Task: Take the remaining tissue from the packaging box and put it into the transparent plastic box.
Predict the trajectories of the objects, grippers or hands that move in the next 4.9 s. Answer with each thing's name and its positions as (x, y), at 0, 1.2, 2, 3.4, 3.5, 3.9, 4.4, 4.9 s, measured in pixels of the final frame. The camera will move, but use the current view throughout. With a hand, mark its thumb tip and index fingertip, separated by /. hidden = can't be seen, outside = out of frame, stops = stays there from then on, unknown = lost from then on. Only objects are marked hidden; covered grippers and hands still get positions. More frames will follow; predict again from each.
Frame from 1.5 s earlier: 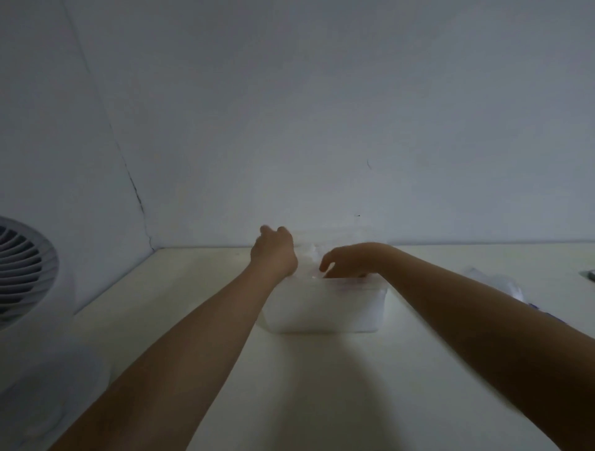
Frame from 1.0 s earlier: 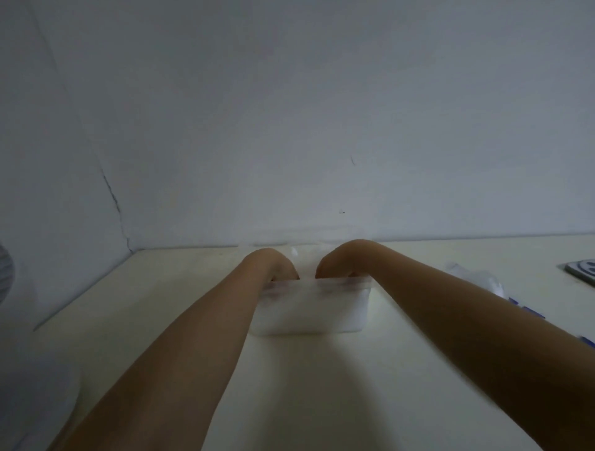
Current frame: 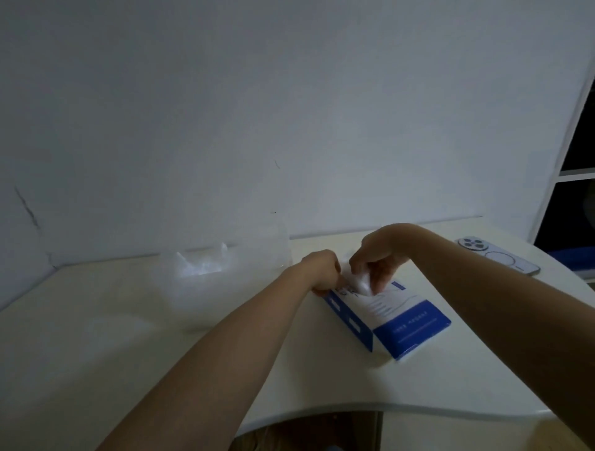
blue and white packaging box: (386, 314) (378, 306) (378, 310) (373, 310) (367, 310) stops
thin translucent sheet: (357, 277) (357, 264) (364, 248) (330, 231) (330, 232) (303, 217) (231, 237) (232, 247)
left hand: (341, 280)/(336, 277) (354, 277)/(342, 273) (349, 287)/(342, 275) (294, 205)/(304, 208) (292, 205)/(302, 206) (265, 205)/(275, 195) (209, 197)/(217, 225) (186, 231)/(190, 227)
right hand: (359, 276)/(365, 278) (359, 247)/(362, 251) (375, 207)/(370, 216) (353, 270)/(353, 274) (355, 264)/(354, 261) (318, 172)/(315, 215) (253, 225)/(252, 232) (225, 201)/(217, 199)

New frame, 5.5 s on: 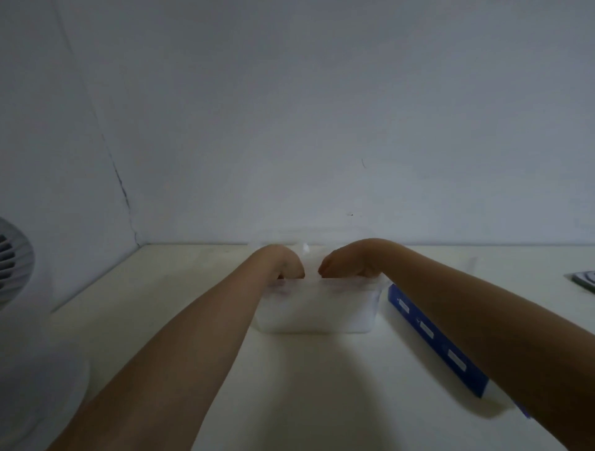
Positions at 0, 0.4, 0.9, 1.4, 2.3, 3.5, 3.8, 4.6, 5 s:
blue and white packaging box: (442, 342) (442, 342) (442, 342) (475, 339) (460, 341) stops
thin translucent sheet: (446, 296) (446, 296) (446, 296) (456, 298) (495, 230) (331, 225) (325, 251) (317, 277) (318, 283)
left hand: (299, 277)/(287, 279) (303, 284)/(286, 287) (383, 226)/(379, 235) (458, 298)/(434, 295) (433, 205)/(443, 235) (291, 203)/(285, 208) (283, 218)/(273, 221) (309, 252)/(291, 282) (314, 255)/(290, 282)
right hand: (323, 282)/(325, 280) (318, 263)/(327, 274) (420, 217)/(423, 226) (453, 282)/(460, 284) (485, 201)/(476, 214) (379, 214)/(378, 216) (331, 209)/(323, 213) (330, 266)/(339, 277) (323, 270)/(325, 281)

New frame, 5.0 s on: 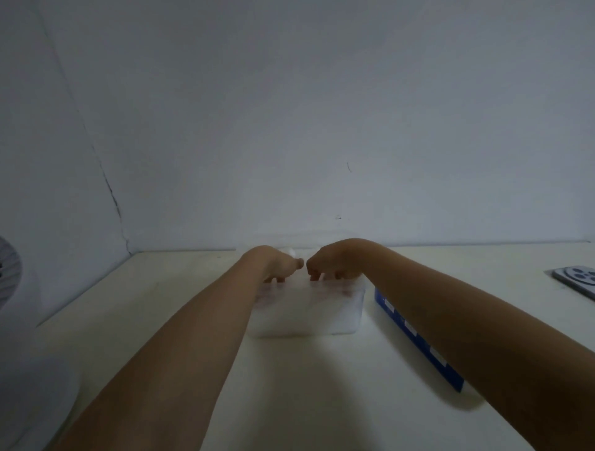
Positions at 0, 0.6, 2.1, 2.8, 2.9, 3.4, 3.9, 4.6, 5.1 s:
blue and white packaging box: (420, 341) (420, 341) (420, 341) (420, 341) (420, 341) (420, 341) (420, 341) (420, 341) (475, 348)
thin translucent sheet: (434, 295) (434, 295) (446, 249) (310, 264) (308, 262) (300, 286) (305, 286) hidden hidden
left hand: (301, 259)/(279, 286) (414, 236)/(413, 238) (390, 169)/(406, 211) (262, 227)/(265, 239) (257, 238)/(261, 244) (292, 282)/(286, 284) (291, 275)/(276, 280) (403, 227)/(398, 233) (441, 312)/(422, 299)
right hand: (310, 273)/(313, 283) (415, 251)/(428, 259) (468, 221)/(449, 221) (339, 194)/(333, 194) (311, 230)/(305, 229) (308, 286)/(312, 286) (309, 273)/(316, 286) (413, 230)/(425, 244) (437, 291)/(442, 294)

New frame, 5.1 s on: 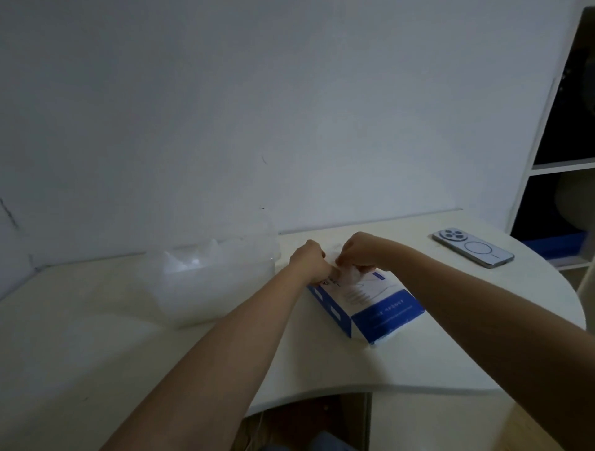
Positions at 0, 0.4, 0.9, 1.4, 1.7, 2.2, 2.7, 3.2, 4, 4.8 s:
blue and white packaging box: (365, 300) (366, 299) (375, 294) (375, 294) (369, 292) (369, 292) (363, 297) (354, 291) stops
thin translucent sheet: (346, 272) (349, 265) (361, 245) (364, 219) (351, 224) (333, 219) (295, 205) (281, 206) (206, 234) (227, 265)
left hand: (341, 276)/(325, 268) (337, 278)/(331, 274) (341, 247)/(330, 230) (341, 245)/(342, 250) (316, 178)/(325, 205) (309, 215)/(311, 222) (277, 202)/(294, 206) (265, 205)/(275, 201) (179, 227)/(173, 232) (196, 238)/(198, 232)
right hand: (339, 260)/(345, 263) (335, 248)/(343, 255) (373, 207)/(366, 216) (390, 186)/(377, 187) (360, 189)/(345, 194) (343, 224)/(338, 226) (342, 263)/(344, 265) (333, 219)/(333, 235) (237, 227)/(240, 229) (216, 256)/(219, 268)

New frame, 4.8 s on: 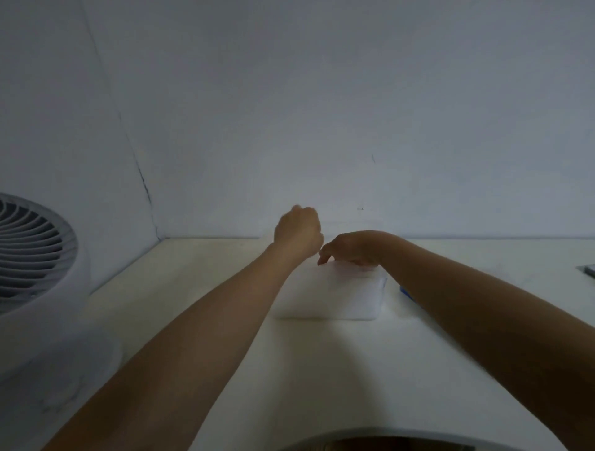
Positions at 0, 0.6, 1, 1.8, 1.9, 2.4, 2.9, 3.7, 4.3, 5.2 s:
blue and white packaging box: (407, 292) (407, 292) (407, 292) (503, 322) (488, 321) stops
thin translucent sheet: (462, 287) (462, 287) (462, 287) (456, 248) (465, 247) (425, 243) (342, 237) (321, 257) (322, 265) hidden
left hand: (307, 234)/(307, 227) (317, 259)/(294, 270) (327, 232)/(317, 241) (456, 295)/(430, 261) (451, 266)/(422, 247) (429, 217)/(421, 224) (310, 220)/(323, 227) (298, 238)/(296, 240) (315, 268)/(303, 274) (323, 210)/(321, 222)
right hand: (323, 254)/(321, 266) (329, 262)/(337, 275) (367, 210)/(367, 214) (504, 231)/(495, 231) (501, 230)/(499, 229) (467, 221)/(466, 211) (371, 237)/(368, 220) (342, 258)/(338, 257) (333, 247)/(335, 247) (363, 195)/(356, 208)

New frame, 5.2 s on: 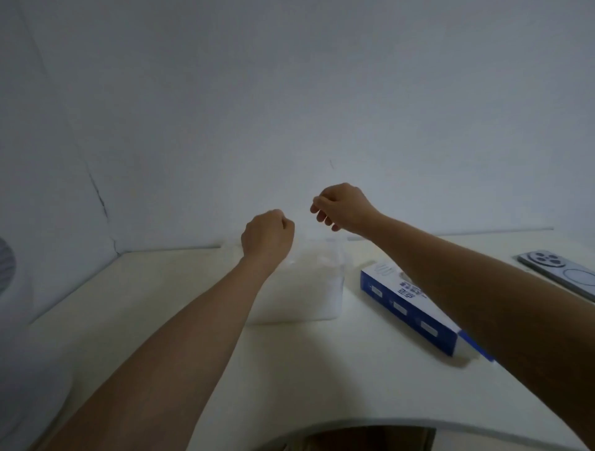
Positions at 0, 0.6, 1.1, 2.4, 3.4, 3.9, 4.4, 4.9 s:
blue and white packaging box: (416, 307) (467, 321) (458, 317) (367, 292) stops
thin translucent sheet: hidden (409, 275) (416, 274) (425, 259) (300, 251) (279, 260) (287, 273) (289, 277)
left hand: (282, 216)/(282, 228) (399, 285)/(390, 275) (405, 291)/(396, 278) (382, 214)/(384, 219) (264, 229)/(260, 239) (264, 227)/(260, 221) (269, 274)/(258, 282) (282, 274)/(270, 283)
right hand: (319, 199)/(314, 212) (407, 276)/(411, 265) (415, 236)/(411, 240) (414, 243)/(415, 245) (312, 197)/(306, 194) (286, 268)/(288, 270) (295, 270)/(299, 279) (289, 264)/(296, 276)

